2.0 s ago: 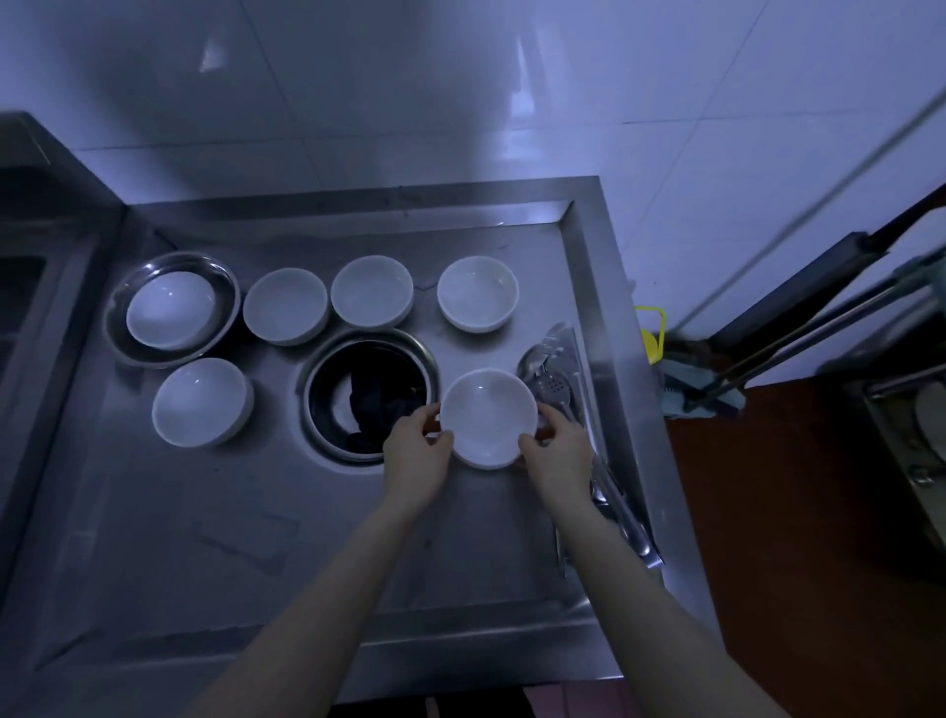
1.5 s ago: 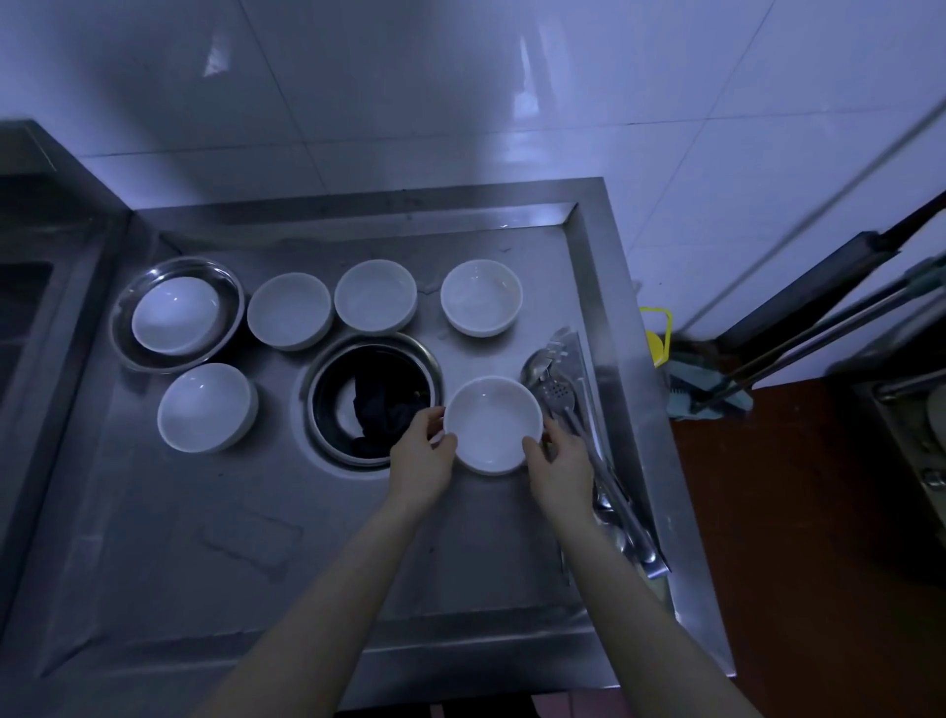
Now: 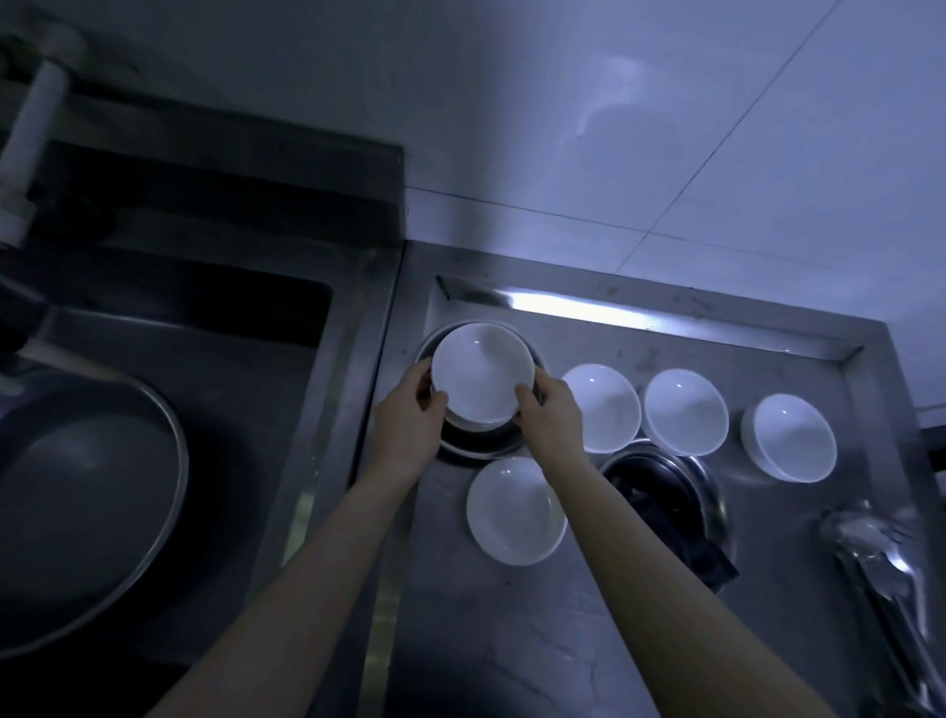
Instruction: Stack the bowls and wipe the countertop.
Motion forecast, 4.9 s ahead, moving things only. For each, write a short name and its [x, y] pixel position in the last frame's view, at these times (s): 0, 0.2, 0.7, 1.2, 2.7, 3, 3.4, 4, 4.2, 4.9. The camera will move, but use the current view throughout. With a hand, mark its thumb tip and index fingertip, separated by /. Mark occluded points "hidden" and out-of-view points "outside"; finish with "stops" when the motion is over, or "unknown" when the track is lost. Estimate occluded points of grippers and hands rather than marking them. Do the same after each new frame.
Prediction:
white ceramic bowl: [516, 511] [516, 511] [516, 511] [514, 462] [471, 361] [471, 361] [471, 361] [471, 361] [471, 361] hidden
white ceramic bowl: [791, 438] [791, 438] [791, 438] [791, 438] [791, 438] [791, 438] [796, 439] [703, 381] [592, 357] [487, 354]
left hand: [445, 395]/[441, 361] [441, 392]/[439, 363] [444, 485]/[442, 464] [463, 476]/[461, 442] [728, 460]/[730, 441] [808, 466]/[744, 445] [787, 459]/[762, 436] [676, 410]/[671, 378] [550, 387]/[550, 355] [439, 382]/[434, 349]
right hand: [520, 386]/[511, 393] [524, 386]/[515, 402] [558, 497]/[568, 475] [569, 478]/[567, 443] [813, 438]/[806, 416] [848, 445]/[850, 421] [840, 442]/[823, 424] [758, 402]/[749, 352] [651, 382]/[642, 325] [536, 376]/[531, 326]

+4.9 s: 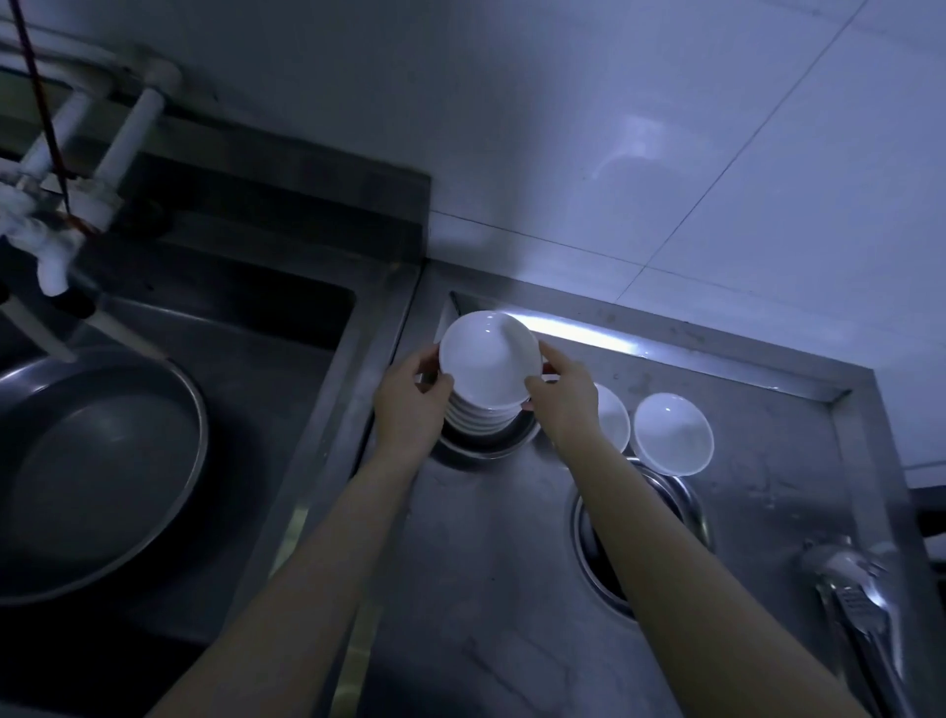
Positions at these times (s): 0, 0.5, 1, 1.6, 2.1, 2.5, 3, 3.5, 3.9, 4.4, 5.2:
white ceramic bowl: [489, 360] [482, 360] [459, 350] [459, 350] [459, 350] hidden hidden hidden hidden hidden hidden
white ceramic bowl: [673, 434] [673, 434] [673, 434] [704, 433] [564, 344] [491, 347] [494, 349] [487, 349] [487, 349] [487, 349] hidden
white ceramic bowl: [610, 419] [610, 419] [610, 419] [610, 419] [610, 419] [610, 419] [610, 419] [610, 419] [599, 423] [623, 374] [498, 338]
left hand: [443, 377]/[442, 348] [437, 374]/[432, 351] [683, 466]/[667, 446] [686, 452]/[694, 433] [515, 369]/[509, 336] [439, 367]/[440, 340] [446, 367]/[441, 339] [579, 471]/[555, 452] [585, 455]/[567, 434] [586, 409]/[575, 380] [459, 372]/[449, 340]
right hand: [532, 382]/[531, 338] [537, 369]/[540, 340] [737, 449]/[737, 429] [729, 448]/[718, 427] [617, 358]/[604, 336] [538, 360]/[520, 355] [540, 355]/[529, 349] [647, 431]/[651, 416] [629, 435]/[623, 415] [665, 394]/[660, 361] [555, 353]/[546, 333]

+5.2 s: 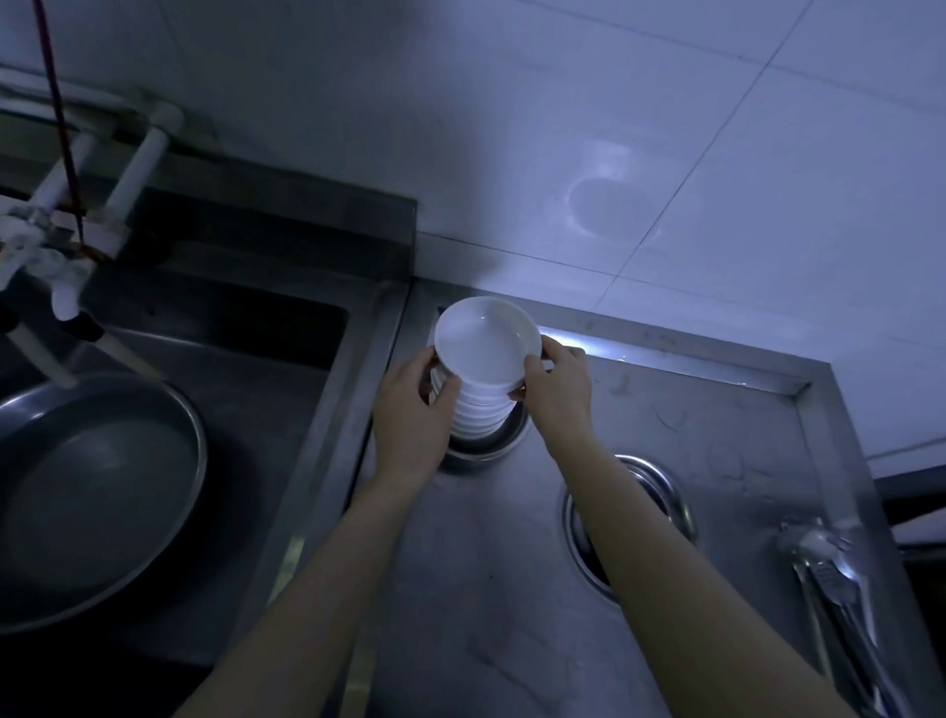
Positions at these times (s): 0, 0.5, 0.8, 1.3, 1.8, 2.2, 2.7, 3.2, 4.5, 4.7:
dark cloth with yellow patch: [599, 540] [599, 540] [615, 527] [604, 533] [543, 506] [468, 618] [421, 586] [445, 512] [595, 685] [495, 612]
left hand: [451, 375]/[441, 347] [443, 395]/[427, 365] [430, 539]/[414, 511] [386, 599]/[366, 559] [388, 610]/[368, 561] [380, 621]/[369, 571] [310, 614]/[298, 566] [313, 613]/[306, 564] [402, 647]/[408, 599] [398, 639]/[405, 594]
right hand: [538, 355]/[529, 338] [562, 361]/[559, 349] [613, 543]/[624, 503] [617, 557]/[625, 518] [493, 525]/[507, 481] [398, 702]/[397, 642] [343, 648]/[334, 593] [374, 533]/[391, 482] outside/[536, 670] [446, 671]/[436, 628]

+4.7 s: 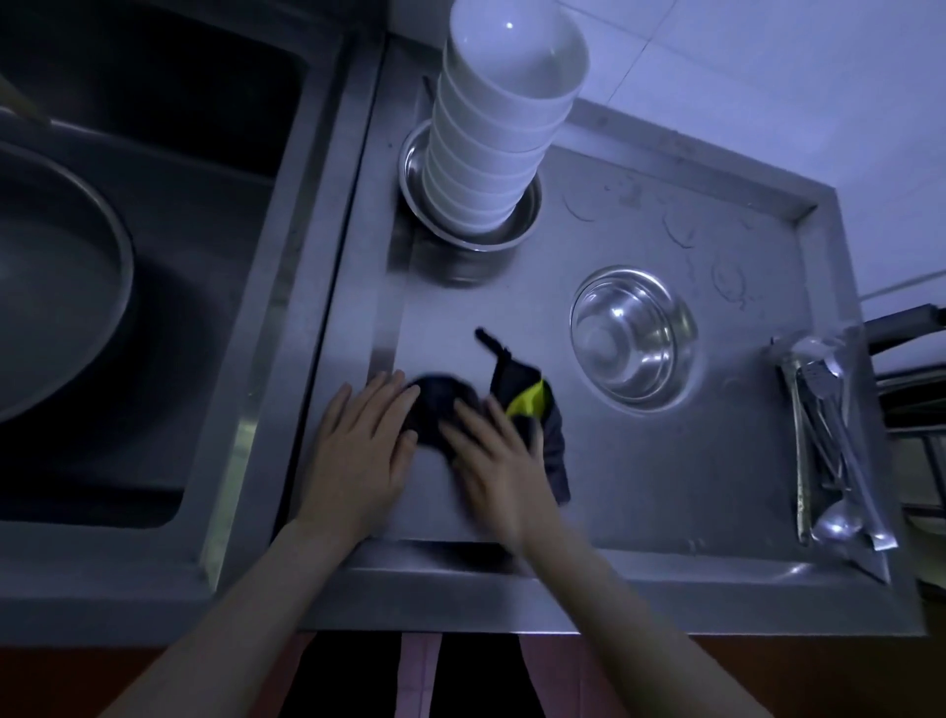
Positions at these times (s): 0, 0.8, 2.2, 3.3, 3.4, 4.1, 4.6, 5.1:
dark cloth with yellow patch: [491, 426] [554, 352] [743, 387] [625, 245] [597, 256] [587, 262] [745, 246] [647, 180]
left hand: [405, 426]/[407, 388] [413, 430]/[408, 390] [644, 445]/[623, 420] [582, 312]/[569, 271] [579, 306]/[559, 268] [575, 305]/[547, 269] [578, 299]/[556, 281] [621, 238]/[607, 211]
right hand: [456, 458]/[442, 423] [517, 339]/[533, 312] [713, 386]/[717, 359] [600, 254]/[591, 228] [573, 279]/[558, 255] [569, 289]/[550, 267] [723, 229]/[734, 216] [641, 193]/[628, 170]

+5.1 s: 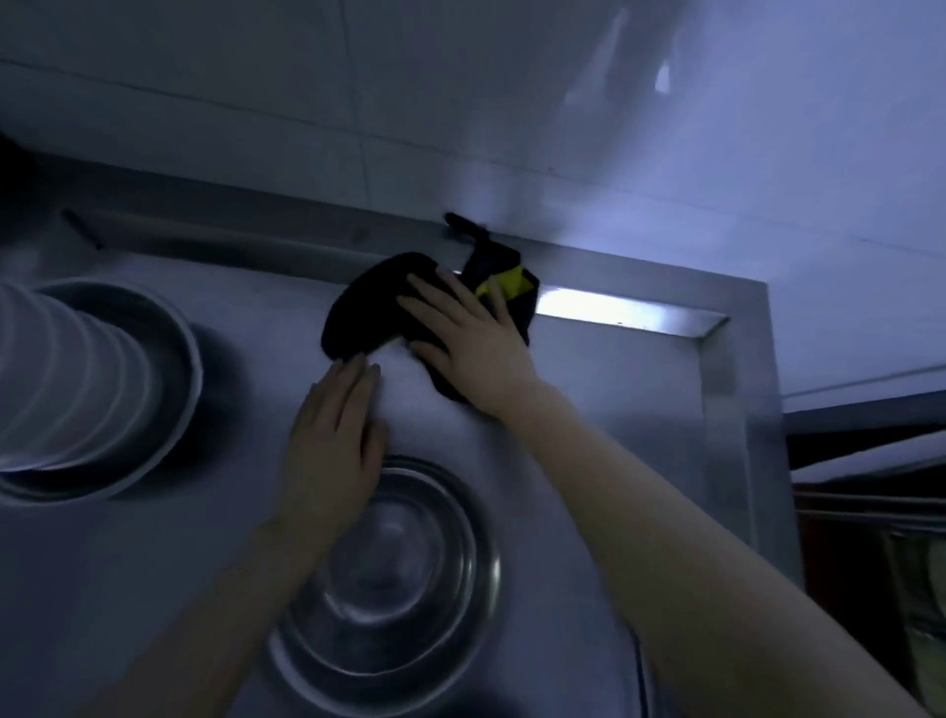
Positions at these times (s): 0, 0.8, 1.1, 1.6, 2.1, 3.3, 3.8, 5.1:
steel basin: [86, 389] [86, 389] [86, 389] [86, 389] [86, 389] [86, 389] [86, 389] [100, 420]
dark cloth with yellow patch: [436, 314] [630, 381] [513, 407] [542, 409] [530, 332] [537, 556] [375, 382] outside
left hand: [374, 417]/[366, 368] [454, 477]/[451, 438] [402, 484]/[396, 434] [375, 470]/[381, 412] [358, 427]/[368, 385] [317, 570]/[311, 506] [150, 699]/[163, 625] outside
right hand: [418, 338]/[411, 299] [618, 412]/[599, 364] [488, 429]/[459, 396] [544, 455]/[562, 360] [490, 357]/[535, 308] [480, 612]/[517, 548] [338, 419]/[361, 354] [164, 419]/[178, 340]

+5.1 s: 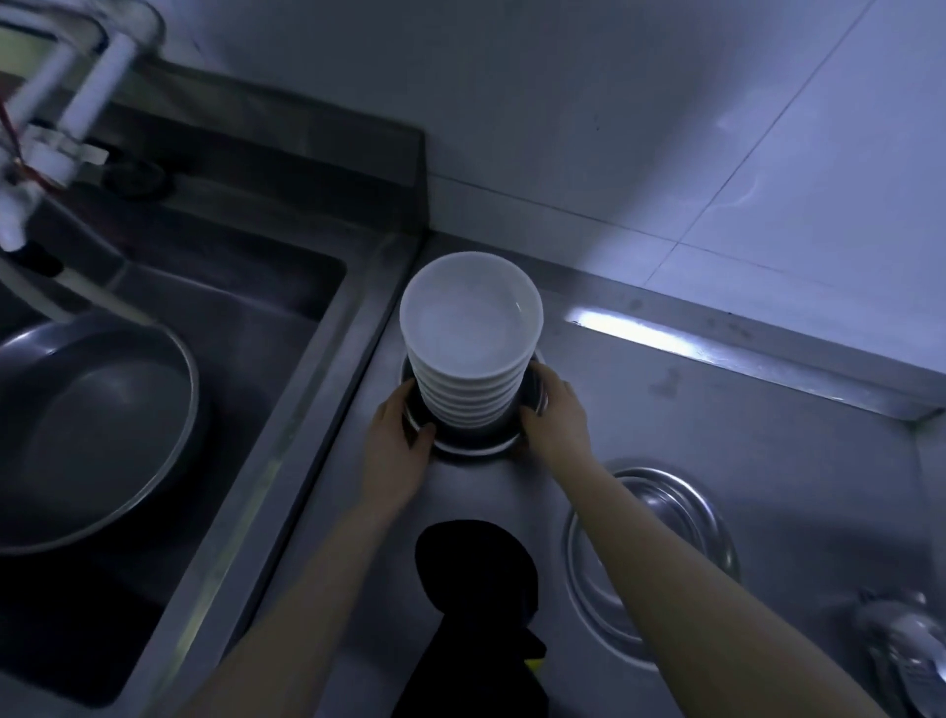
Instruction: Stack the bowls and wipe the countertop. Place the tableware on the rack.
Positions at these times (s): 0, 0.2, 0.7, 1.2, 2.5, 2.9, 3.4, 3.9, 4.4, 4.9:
white ceramic bowl: [471, 315] [469, 317] [561, 336] [771, 355] outside stops
steel basin: [473, 406] [472, 404] [538, 422] [694, 438] [861, 446] stops
dark cloth with yellow patch: [476, 622] [476, 622] [476, 622] [476, 622] [476, 622] [480, 638] [474, 716] [327, 682] [320, 605] outside
bunch of metal utensils: [905, 651] [905, 651] [905, 651] [905, 651] [905, 651] outside outside outside outside outside
left hand: [430, 431]/[413, 384] [441, 437]/[426, 392] [506, 446]/[489, 389] [655, 451]/[650, 393] [698, 617]/[696, 560] [515, 679]/[517, 616] [478, 692]/[493, 639] [331, 652]/[336, 603] [331, 595]/[348, 543] outside/[758, 702]
right hand: [526, 411]/[533, 361] [532, 416]/[533, 364] [596, 445]/[599, 391] [753, 471]/[761, 417] [933, 682]/outside outside outside outside/[534, 696] outside/[463, 665] outside/[742, 708]

